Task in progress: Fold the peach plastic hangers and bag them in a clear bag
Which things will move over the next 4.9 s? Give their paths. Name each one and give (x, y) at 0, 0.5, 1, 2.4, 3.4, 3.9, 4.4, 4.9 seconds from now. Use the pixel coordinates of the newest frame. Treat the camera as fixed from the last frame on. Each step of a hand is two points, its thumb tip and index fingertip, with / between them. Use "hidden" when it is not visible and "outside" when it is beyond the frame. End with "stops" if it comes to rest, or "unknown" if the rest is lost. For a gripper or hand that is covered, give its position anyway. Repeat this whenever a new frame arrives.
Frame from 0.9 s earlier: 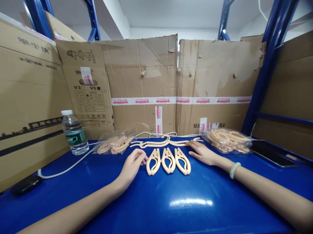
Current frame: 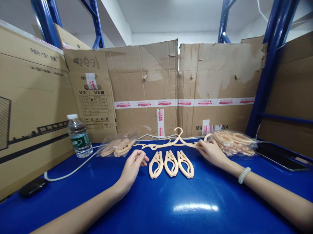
peach folding hanger: (179, 138) (182, 130) (170, 145) (171, 150) (172, 174) (174, 170) (175, 167) (174, 165)
left hand: (147, 152)/(145, 156) (147, 155)/(143, 148) (157, 163)/(154, 153) (150, 155)/(148, 153) (159, 164)/(157, 158) (162, 170)/(160, 164) (167, 186)/(171, 168) (166, 181)/(168, 164)
right hand: (197, 147)/(198, 149) (201, 142)/(201, 144) (196, 150)/(194, 152) (197, 149)/(194, 141) (187, 179)/(178, 172) (187, 181)/(176, 167) (188, 180)/(177, 167) (188, 178)/(177, 167)

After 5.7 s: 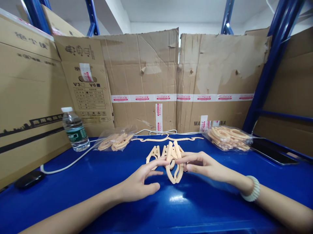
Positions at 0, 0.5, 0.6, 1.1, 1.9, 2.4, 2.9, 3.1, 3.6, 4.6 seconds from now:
peach folding hanger: (174, 163) (197, 151) (200, 153) (197, 157) (195, 157) (192, 155) (188, 151) (189, 152) (192, 153) (192, 153)
left hand: (161, 186)/(171, 164) (158, 184)/(167, 166) (159, 182)/(167, 165) (158, 175)/(165, 158) (164, 193)/(169, 167) (166, 194)/(171, 166) (162, 182)/(167, 161) (160, 177)/(164, 157) (155, 171)/(162, 163) (152, 169)/(158, 168)
right hand: (186, 169)/(175, 164) (193, 144)/(194, 153) (193, 145)/(197, 155) (198, 169)/(193, 157) (194, 172)/(186, 151) (185, 183)/(176, 158) (178, 170)/(173, 153) (181, 163)/(176, 149) (194, 144)/(191, 142) (185, 139)/(183, 140)

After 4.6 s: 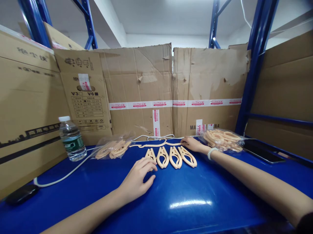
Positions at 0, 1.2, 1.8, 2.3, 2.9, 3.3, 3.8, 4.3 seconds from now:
peach folding hanger: (165, 143) (170, 139) (167, 149) (165, 146) (166, 175) (165, 176) (167, 169) (183, 153)
left hand: (152, 175)/(157, 173) (148, 157)/(139, 146) (151, 159)/(152, 156) (150, 158)/(150, 154) (156, 161)/(148, 154) (157, 168)/(155, 168) (162, 175)/(162, 160) (161, 181)/(164, 162)
right hand: (183, 143)/(180, 144) (193, 148)/(191, 147) (195, 147)/(192, 148) (190, 150)/(184, 143) (180, 162)/(183, 157) (178, 179)/(169, 174) (179, 177)/(169, 168) (187, 153)/(182, 151)

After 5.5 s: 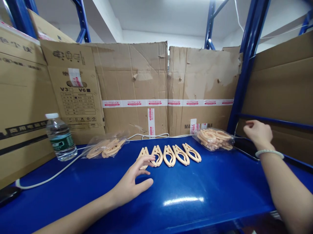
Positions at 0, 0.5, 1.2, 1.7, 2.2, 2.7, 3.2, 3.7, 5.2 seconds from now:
peach folding hanger: (143, 157) (143, 157) (143, 157) (144, 158) (143, 154) (141, 147) (139, 144) (141, 146) (141, 146)
peach folding hanger: (157, 156) (157, 156) (157, 156) (157, 156) (155, 152) (152, 146) stops
peach folding hanger: (169, 156) (169, 156) (169, 156) (169, 156) (167, 152) (164, 148) (161, 145) stops
peach folding hanger: (181, 155) (181, 155) (181, 155) (182, 154) (178, 150) (174, 147) (171, 144) stops
peach folding hanger: (192, 153) (192, 153) (192, 153) (192, 151) (187, 148) (183, 145) (180, 143) (180, 145) (183, 144)
clear plastic bag: (106, 144) (106, 144) (106, 144) (106, 144) (106, 144) (106, 144) (106, 144) (106, 143) (165, 173)
left hand: (152, 178)/(156, 161) (151, 176)/(155, 160) (150, 177)/(155, 161) (169, 182)/(167, 163) (166, 173)/(163, 157) (161, 163)/(159, 150) (147, 153)/(151, 143) (121, 144)/(120, 139) (154, 173)/(156, 172)
right hand: (244, 127)/(244, 125) (242, 147)/(252, 147) (217, 125)/(216, 123) (178, 171)/(173, 154) (172, 166)/(168, 151) unknown

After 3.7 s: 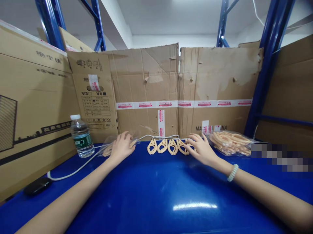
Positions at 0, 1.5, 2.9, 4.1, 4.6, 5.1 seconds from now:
peach folding hanger: (183, 148) (183, 148) (183, 148) (183, 146) (199, 158) (182, 164)
peach folding hanger: (192, 147) (194, 146) (179, 164) (180, 167) stops
clear plastic bag: (120, 142) (180, 175) (173, 179) (179, 182) (178, 186) (178, 187)
left hand: (133, 144)/(132, 139) (167, 175)/(169, 174) (170, 192)/(178, 173) (171, 210)/(177, 195) (168, 217)/(174, 191) (169, 221)/(173, 183)
right hand: (185, 146)/(185, 145) (203, 148)/(188, 144) (182, 178)/(180, 177) (191, 147)/(178, 142) (211, 156)/(208, 158) unknown

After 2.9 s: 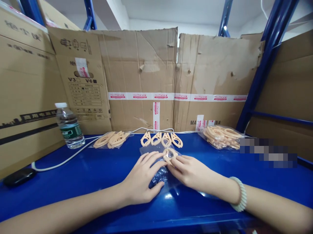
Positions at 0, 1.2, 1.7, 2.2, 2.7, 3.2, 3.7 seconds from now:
peach folding hanger: (166, 140) (166, 140) (166, 140) (166, 140) (166, 140) (166, 139) (179, 146)
peach folding hanger: (177, 140) (177, 140) (191, 151) (175, 156) (149, 164) stops
clear plastic bag: (164, 170) (169, 173) (168, 177) (168, 178) (166, 174) (168, 177) (168, 177)
left hand: (160, 183)/(169, 165) (160, 200)/(167, 186) (157, 206)/(164, 182) (158, 210)/(163, 174) (155, 211)/(162, 174) (152, 198)/(162, 177) (150, 200)/(164, 176)
right hand: (173, 170)/(171, 168) (184, 141)/(172, 136) (203, 149)/(200, 151) unknown

